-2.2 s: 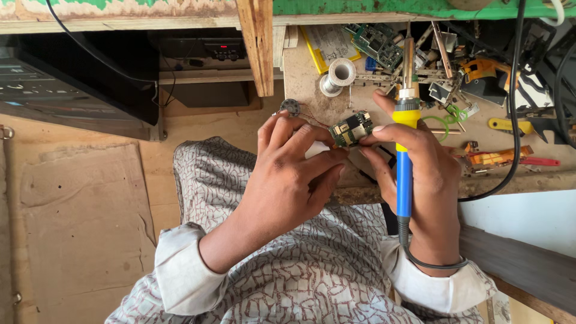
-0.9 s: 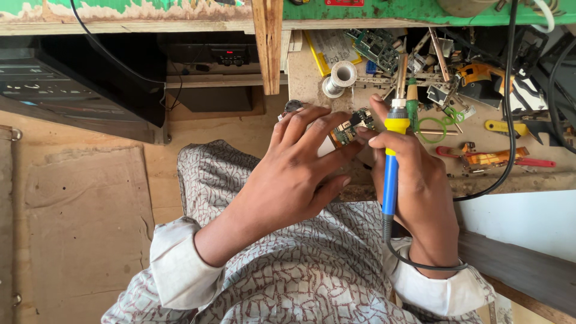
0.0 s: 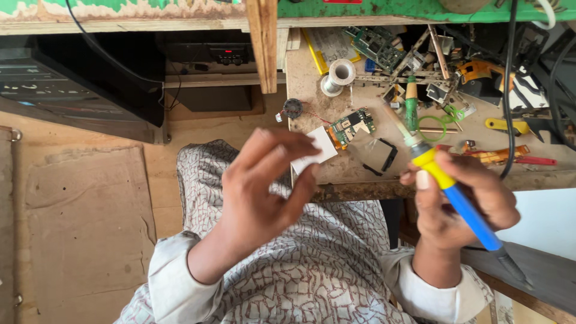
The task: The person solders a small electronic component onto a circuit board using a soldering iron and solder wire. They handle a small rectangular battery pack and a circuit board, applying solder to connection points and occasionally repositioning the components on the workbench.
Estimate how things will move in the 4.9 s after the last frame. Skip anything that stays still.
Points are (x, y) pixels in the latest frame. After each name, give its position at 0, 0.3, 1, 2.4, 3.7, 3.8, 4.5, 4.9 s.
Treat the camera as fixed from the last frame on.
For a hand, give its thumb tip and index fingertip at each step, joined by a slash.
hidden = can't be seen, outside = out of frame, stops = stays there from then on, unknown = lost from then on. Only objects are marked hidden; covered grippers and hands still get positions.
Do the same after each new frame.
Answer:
blue and yellow soldering iron: (443, 180) (429, 186) (421, 182) (423, 179) (515, 172) (513, 172) (460, 186) (503, 154)
left hand: (311, 164)/(313, 154) (315, 138)/(316, 94) (341, 100)/(346, 58) (349, 98)/(345, 62) (317, 129)/(308, 85) (302, 136)/(299, 111) (292, 145)/(292, 137) (294, 155)/(291, 150)
right hand: (429, 168)/(444, 155) (417, 192)/(423, 167) (405, 174)/(418, 160) (410, 172)/(421, 157) (545, 173)/(503, 176) (546, 168)/(502, 173) (442, 184)/(452, 168) (498, 157)/(505, 145)

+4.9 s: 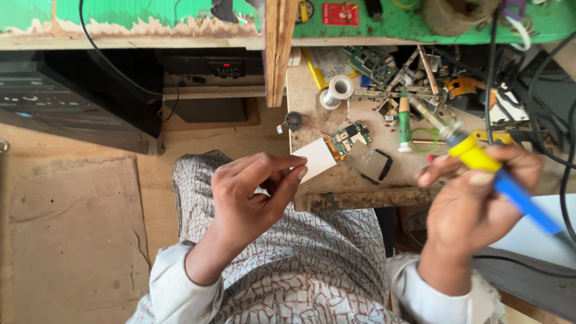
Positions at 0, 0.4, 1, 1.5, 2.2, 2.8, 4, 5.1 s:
blue and yellow soldering iron: (488, 167) (569, 9) hidden hidden hidden hidden hidden hidden
round brownish flux tub: (457, 14) (457, 14) (458, 1) outside (361, 179) (365, 181) (354, 178) (447, 7)
left hand: (300, 167)/(297, 162) (283, 173)/(281, 169) (266, 182)/(266, 179) (284, 185)/(284, 185) (325, 141)/(378, 149) (359, 223)/(370, 165) (341, 210)/(353, 148) (311, 167)/(309, 144)
right hand: (483, 169)/(489, 159) (570, 35)/(556, 16) outside (459, 2)/outside (364, 213)/(369, 200) (395, 205)/(367, 204) (400, 218)/(425, 167) (372, 162)/(362, 148)

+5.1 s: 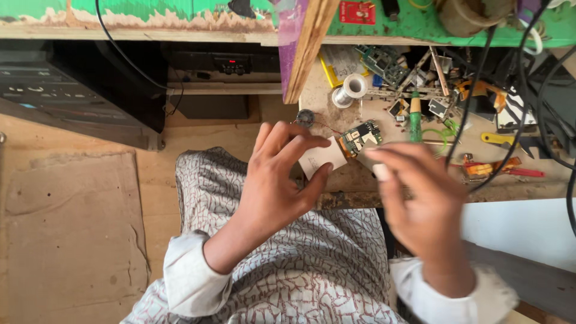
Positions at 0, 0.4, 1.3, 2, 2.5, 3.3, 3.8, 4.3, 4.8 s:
small green circuit board: (362, 137) (359, 131) (361, 129) (360, 130) (359, 133) (375, 132) stops
white rectangular pack with orange ribbon: (322, 158) (322, 157) (326, 150) (325, 151) (325, 152) (345, 157) (343, 154) (347, 145) (348, 145)
left hand: (324, 169)/(323, 145) (333, 170)/(337, 132) (334, 170)/(339, 126) (333, 169)/(338, 127) (336, 168)/(339, 125) (338, 153)/(338, 147) (342, 142)/(347, 129) (344, 143)/(348, 134) (347, 145)/(350, 139)
right hand: (385, 166)/(376, 152) (364, 160)/(351, 139) (364, 167)/(347, 137) (367, 162)/(350, 143) (374, 151)/(372, 128) unknown

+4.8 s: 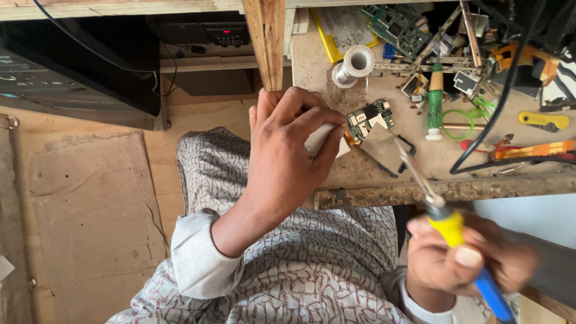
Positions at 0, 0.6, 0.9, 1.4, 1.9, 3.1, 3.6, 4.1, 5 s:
blue and yellow soldering iron: (457, 243) (426, 218) (418, 214) (416, 213) (412, 212) (410, 210) (409, 210) stops
right hand: (481, 249)/(490, 225) (412, 201)/(428, 191) (404, 190)/(417, 178) (399, 189)/(414, 177) (396, 189)/(410, 176) (395, 185)/(409, 175) (393, 184)/(407, 174) stops

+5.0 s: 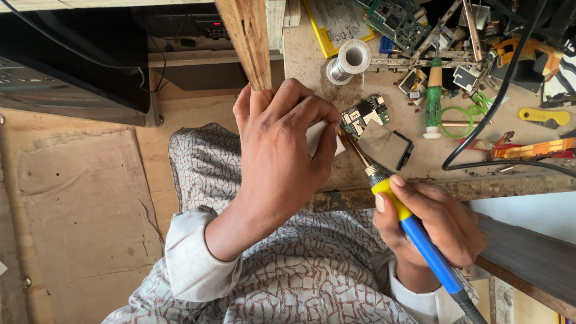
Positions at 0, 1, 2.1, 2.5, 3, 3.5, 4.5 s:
white rectangular pack with orange ribbon: (317, 138) (318, 135) (317, 132) (317, 130) (318, 130) (318, 129) (318, 124)

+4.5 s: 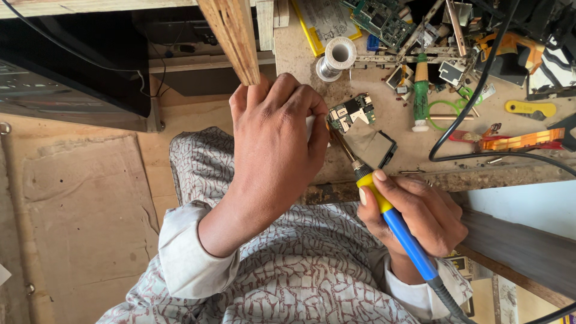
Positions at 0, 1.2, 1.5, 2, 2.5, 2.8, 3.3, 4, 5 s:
blue and yellow soldering iron: (384, 205) (388, 207) (387, 207) (392, 207) (392, 209) (391, 207) (393, 209) stops
right hand: (369, 181)/(382, 173) (372, 183)/(384, 175) (373, 183)/(385, 174) (375, 181)/(386, 174) (377, 183)/(388, 174) (377, 183)/(389, 175) (378, 184)/(387, 177) (379, 186)/(388, 178) (381, 190)/(389, 178)

